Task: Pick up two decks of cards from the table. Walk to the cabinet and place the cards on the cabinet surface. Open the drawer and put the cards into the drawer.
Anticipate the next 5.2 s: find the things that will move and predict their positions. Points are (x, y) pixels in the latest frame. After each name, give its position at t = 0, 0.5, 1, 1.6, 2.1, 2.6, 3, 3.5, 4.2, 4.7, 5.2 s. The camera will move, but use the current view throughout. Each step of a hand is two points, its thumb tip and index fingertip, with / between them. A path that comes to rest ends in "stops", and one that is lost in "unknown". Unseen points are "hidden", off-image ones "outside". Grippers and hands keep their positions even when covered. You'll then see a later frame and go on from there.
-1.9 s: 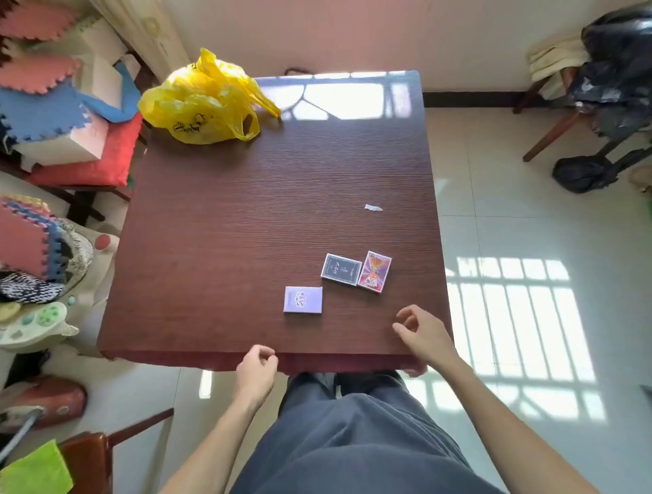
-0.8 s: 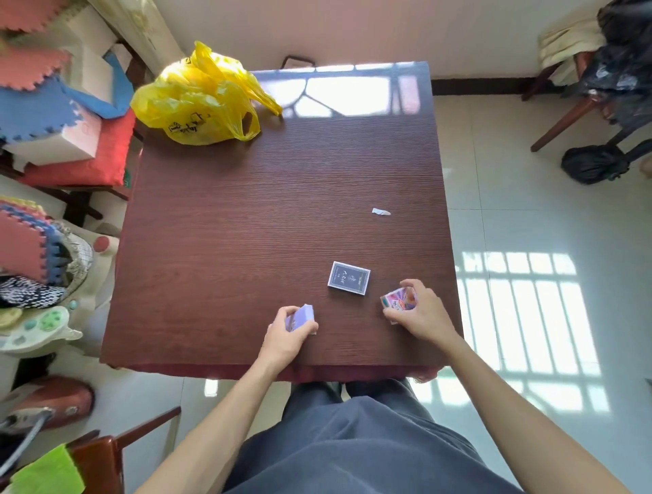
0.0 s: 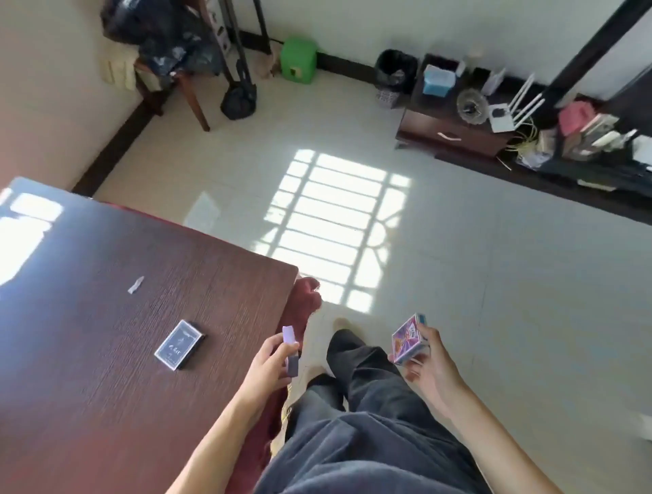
lavender deck of cards: (290, 351) (424, 302) (469, 224) (510, 101) (516, 51) (514, 11) (496, 42) (447, 96) (427, 107) stops
colorful pink deck of cards: (409, 338) (522, 349) (556, 257) (574, 143) (580, 81) (565, 54) (536, 61) (477, 97) (443, 108) stops
left hand: (297, 349)/(297, 341) (431, 299)/(431, 301) (478, 210)/(470, 232) (522, 84)/(509, 108) (528, 32)/(517, 57) outside/(516, 14) (505, 31)/(497, 46) (457, 95)/(444, 91) (430, 113)/(427, 100) (429, 103)/(423, 92) (415, 108)/(410, 110)
right hand: (414, 330)/(401, 336) (537, 342)/(514, 347) (575, 242)/(543, 259) (592, 129)/(558, 151) (596, 68)/(572, 83) (578, 39)/(558, 59) (545, 49)/(535, 62) (477, 98)/(478, 94) (442, 113)/(445, 104) (450, 110)/(450, 102) (449, 144)/(448, 137)

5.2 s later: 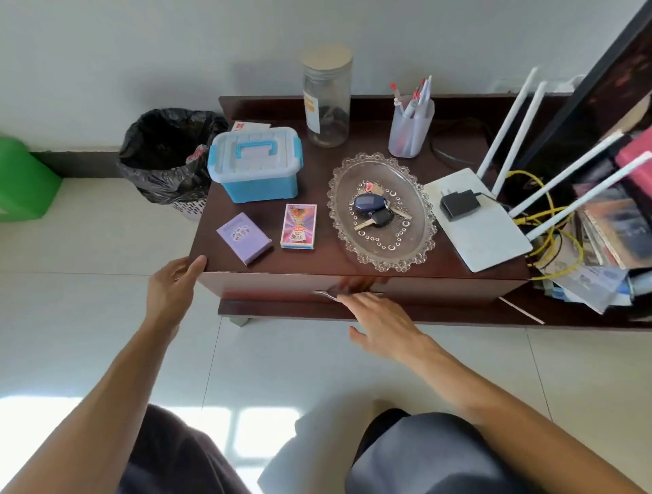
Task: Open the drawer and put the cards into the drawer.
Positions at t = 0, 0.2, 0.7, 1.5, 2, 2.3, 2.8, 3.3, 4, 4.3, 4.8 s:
colorful pink deck of cards: (298, 226) (298, 226) (298, 226) (298, 226) (298, 226) (298, 226) (300, 221) (428, 340) (441, 339) stops
dark wooden drawer with metal handle: (348, 291) (350, 291) (351, 305) (349, 390) (346, 397) stops
left hand: (202, 259)/(202, 261) (203, 259)/(201, 263) (203, 257)/(200, 260) (201, 259)/(197, 262) (197, 258)/(196, 264) (197, 259)/(196, 264) (232, 358)/(216, 392) (233, 358)/(222, 395) (242, 362)/(219, 398) (263, 364)/(240, 399) (257, 367)/(236, 398)
right hand: (351, 327)/(341, 298) (348, 326)/(345, 298) (348, 340)/(345, 315) (347, 444)/(340, 400) (344, 388)/(334, 386) (293, 244)/(286, 209) (283, 241)/(285, 209) (403, 348)/(428, 332) (428, 338)/(456, 341) (425, 351)/(454, 332) (367, 322)/(373, 307)

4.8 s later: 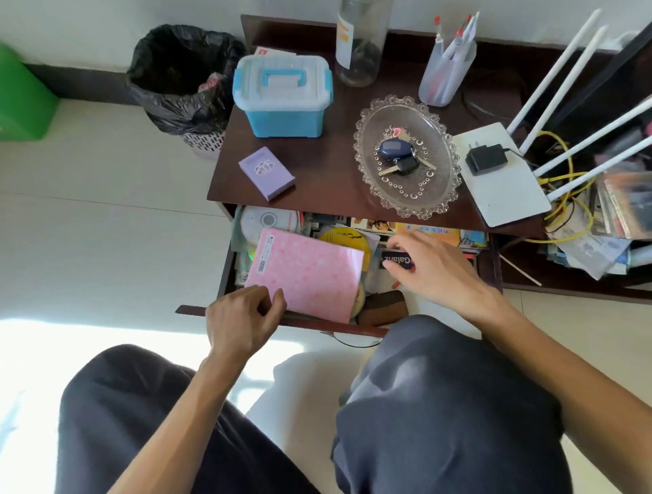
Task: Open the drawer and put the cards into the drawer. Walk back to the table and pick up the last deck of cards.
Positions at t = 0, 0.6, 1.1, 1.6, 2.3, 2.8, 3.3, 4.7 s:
lavender deck of cards: (267, 172) (259, 176) (318, 213) (450, 307) (445, 312) (446, 311) (447, 312) hidden
right hand: (386, 263)/(391, 250) (285, 193)/(237, 161) (315, 248)/(309, 195) (429, 321)/(463, 293) (435, 325)/(453, 284) (436, 327)/(437, 301) (438, 323)/(437, 294) unknown

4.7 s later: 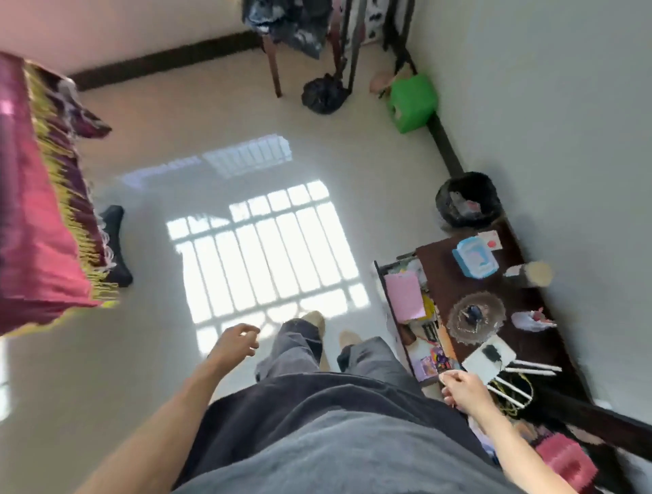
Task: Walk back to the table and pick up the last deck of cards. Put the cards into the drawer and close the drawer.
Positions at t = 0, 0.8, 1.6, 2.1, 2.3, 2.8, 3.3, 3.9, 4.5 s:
left hand: (249, 336)/(258, 338) outside outside outside outside outside outside outside outside
right hand: (446, 387)/(444, 392) (261, 360)/(264, 362) (64, 403)/(72, 404) outside outside outside outside outside outside

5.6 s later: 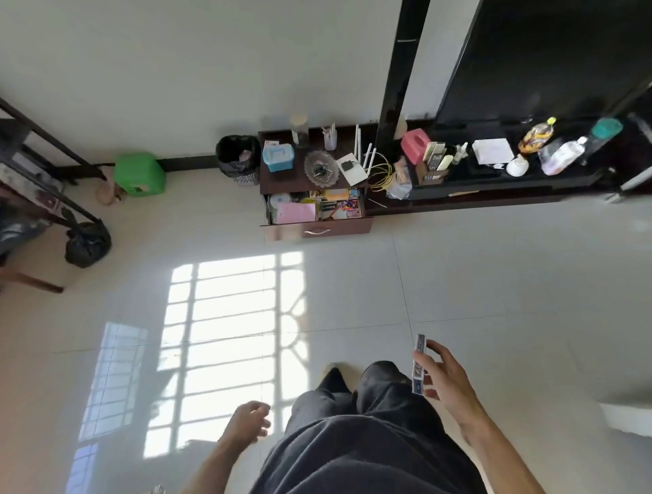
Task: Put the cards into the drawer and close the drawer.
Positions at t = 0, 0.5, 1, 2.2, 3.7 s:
dark navy deck of cards: (419, 364) (405, 239) (378, 171) (347, 204) (351, 220)
left hand: (263, 415)/(269, 419) (297, 275)/(300, 280) (274, 244)/(281, 246) (310, 219)/(305, 215) (314, 226)/(306, 227)
right hand: (413, 356)/(415, 345) (400, 231)/(401, 225) (373, 165)/(374, 165) (344, 204)/(346, 202) (356, 222)/(344, 220)

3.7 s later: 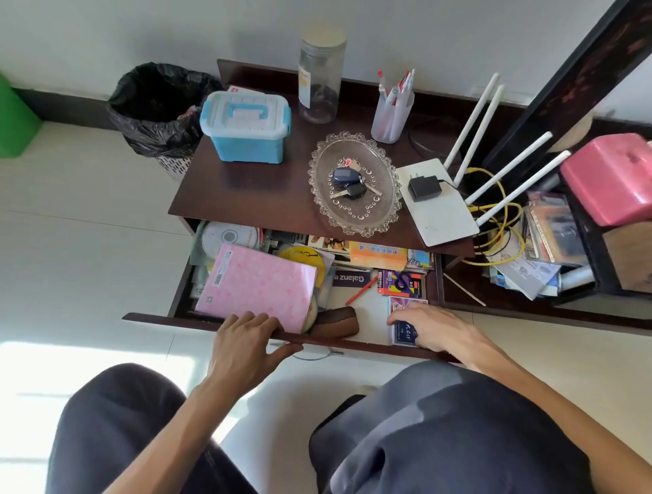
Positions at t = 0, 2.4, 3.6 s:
dark navy deck of cards: (407, 333) (412, 317) hidden
dark wooden drawer with metal handle: (311, 343) (310, 322) (320, 255)
left hand: (300, 347)/(275, 339) (182, 303)/(195, 303) (216, 239)/(216, 234)
right hand: (420, 340)/(388, 323) (443, 342)/(431, 346) (426, 268)/(432, 268)

